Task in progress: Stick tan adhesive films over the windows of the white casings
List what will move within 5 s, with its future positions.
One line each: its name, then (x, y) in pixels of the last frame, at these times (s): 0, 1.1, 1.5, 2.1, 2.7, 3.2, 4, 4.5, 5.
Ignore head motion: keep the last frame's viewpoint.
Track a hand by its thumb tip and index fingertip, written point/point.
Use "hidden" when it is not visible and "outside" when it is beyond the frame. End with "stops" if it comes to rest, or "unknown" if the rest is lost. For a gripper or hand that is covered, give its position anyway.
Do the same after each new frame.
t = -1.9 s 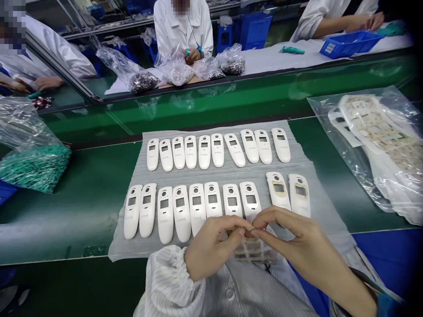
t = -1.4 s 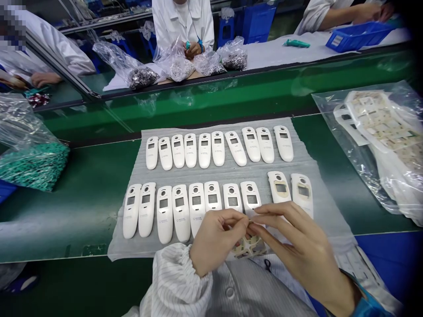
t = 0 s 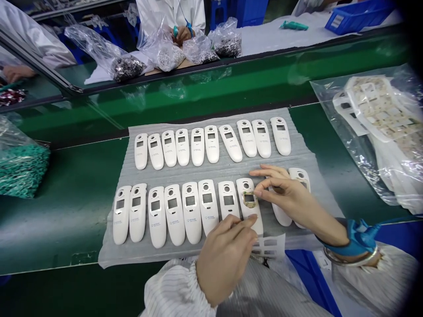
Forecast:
white backing sheet of tan films: (268, 247) (267, 230) (265, 229) (246, 239) (234, 244) (227, 248) (241, 253) (242, 248) (243, 247)
tan adhesive film: hidden hidden hidden hidden (230, 224) (227, 231) (227, 205) (228, 201) (228, 201)
left hand: (253, 238)/(257, 245) (248, 222)/(250, 227) (247, 222)/(250, 216) (240, 215)/(240, 220) (234, 232)/(238, 235) (220, 221)/(229, 244) (232, 248)/(237, 254) (226, 243)/(231, 251) (228, 241)/(232, 251)
right hand: (255, 190)/(256, 195) (256, 189)/(254, 192) (262, 198)/(252, 190) (252, 230)/(250, 224) (242, 229)/(235, 226) (235, 226)/(227, 228) (230, 193)/(236, 201) (230, 192)/(234, 197) (231, 193)/(233, 198)

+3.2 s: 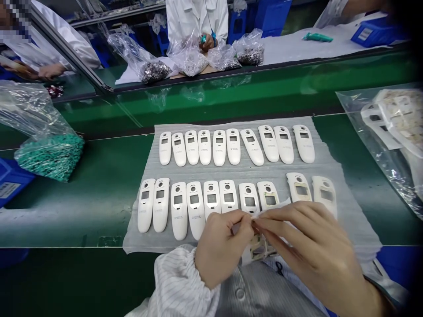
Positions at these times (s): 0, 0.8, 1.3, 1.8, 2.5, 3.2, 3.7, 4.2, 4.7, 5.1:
white backing sheet of tan films: (258, 244) (266, 254) (266, 249) (268, 248) (271, 235) (272, 244) (270, 236) (254, 237) stops
tan adhesive film: (256, 229) (252, 205) (250, 202) stops
left hand: (249, 218)/(257, 242) (257, 247)/(261, 254) (248, 243)/(255, 251) (252, 240)/(256, 250) (245, 224)/(250, 232) (245, 226)/(250, 232) (247, 228)/(249, 214) (242, 230)/(227, 218) (244, 226)/(249, 225) (249, 232)/(255, 220)
right hand: (267, 224)/(260, 225) (258, 192)/(262, 202) (254, 192)/(256, 199) (255, 193)/(256, 199) (255, 192)/(255, 198) (262, 202)/(254, 198) (262, 204)/(258, 198) (253, 237)/(247, 228) (260, 226)/(267, 227) (265, 223)/(265, 224)

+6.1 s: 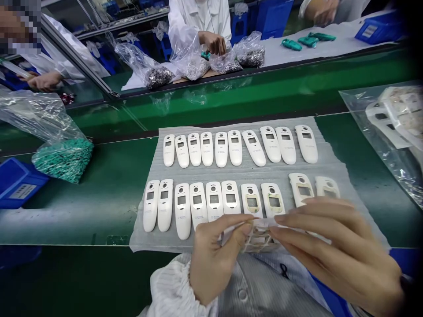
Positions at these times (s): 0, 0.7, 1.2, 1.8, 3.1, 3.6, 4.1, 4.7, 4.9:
white backing sheet of tan films: (258, 236) (253, 259) (250, 253) (250, 247) (249, 237) (241, 227) (225, 231) (231, 255) (231, 254)
tan adhesive film: (262, 229) (230, 199) stops
tan adhesive film: hidden hidden hidden hidden hidden hidden (220, 235) (212, 200) (212, 200)
left hand: (249, 223)/(256, 215) (233, 245)/(243, 244) (231, 238)/(239, 238) (231, 234)/(239, 233) (229, 217)/(232, 224) (226, 221)/(235, 222) (211, 215)/(227, 218) (208, 239)/(220, 240) (209, 239)/(220, 239)
right hand: (280, 235)/(271, 234) (228, 190)/(233, 195) (227, 189)/(234, 194) (225, 190)/(233, 195) (242, 197)/(236, 187) (237, 215)/(227, 203) (238, 244)/(225, 243) (211, 192)/(217, 196) (211, 191)/(217, 196)

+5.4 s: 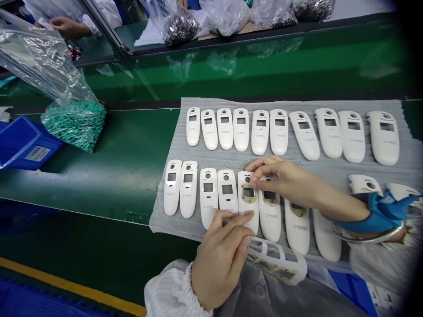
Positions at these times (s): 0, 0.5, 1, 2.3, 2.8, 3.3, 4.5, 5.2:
white backing sheet of tan films: (276, 261) (277, 259) (277, 256) (279, 248) (263, 234) (265, 242) (243, 235) (228, 239)
tan adhesive film: hidden hidden hidden hidden hidden hidden (259, 222) (245, 232)
left hand: (245, 239)/(258, 240) (246, 239)/(258, 239) (246, 234)/(258, 234) (248, 215)/(249, 218) (232, 200)/(231, 222) (259, 233)/(256, 224) (228, 223)/(239, 220) (217, 216)/(216, 216)
right hand: (248, 183)/(252, 187) (247, 183)/(253, 188) (248, 183)/(252, 189) (268, 193)/(253, 186) (264, 252)/(254, 202) (266, 232)/(255, 218) (268, 217)/(261, 210) (270, 258)/(259, 252)

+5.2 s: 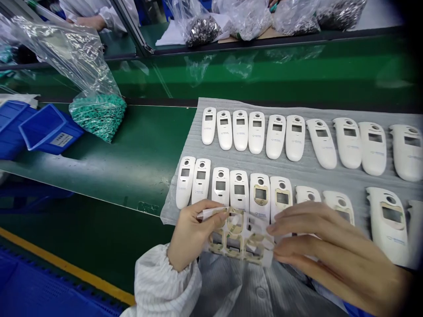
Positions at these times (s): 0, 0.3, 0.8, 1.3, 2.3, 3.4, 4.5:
white backing sheet of tan films: (241, 236) (248, 254) (251, 247) (251, 246) (254, 245) (258, 247) (233, 232)
tan adhesive film: (259, 231) (250, 206) (239, 189) (239, 190) (238, 190) (241, 191) (237, 191)
left hand: (230, 213)/(228, 213) (240, 233)/(244, 229) (243, 235)/(248, 230) (245, 233)/(249, 229) (244, 231)/(242, 226) (248, 219)/(237, 214) (225, 212)/(225, 210)
right hand: (285, 258)/(276, 250) (258, 196)/(263, 206) (241, 179)/(245, 185) (240, 180)/(244, 187) (237, 179)/(245, 187) (256, 192)/(243, 184) (248, 218)/(240, 214)

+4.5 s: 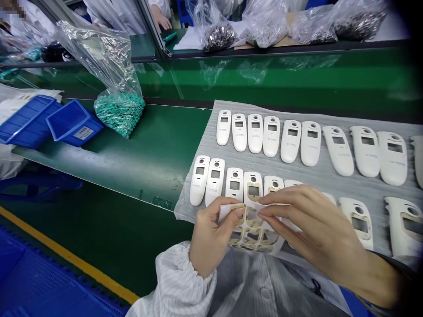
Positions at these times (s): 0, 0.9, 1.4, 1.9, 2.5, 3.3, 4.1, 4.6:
white backing sheet of tan films: (251, 229) (247, 237) (246, 236) (247, 236) (248, 230) (252, 228) (254, 231) (242, 223)
tan adhesive film: (253, 216) (234, 185) stops
left hand: (243, 209)/(242, 208) (233, 227)/(239, 221) (232, 224)/(238, 219) (233, 225)/(237, 219) (232, 217)/(237, 212) (235, 208)/(236, 209) (239, 208)/(236, 210) (229, 206)/(231, 204)
right hand: (267, 216)/(260, 212) (235, 176)/(239, 182) (234, 176)/(238, 184) (234, 177)/(238, 185) (235, 178)/(240, 184) (236, 178)/(240, 183) (247, 190)/(238, 180) (244, 203)/(233, 193)

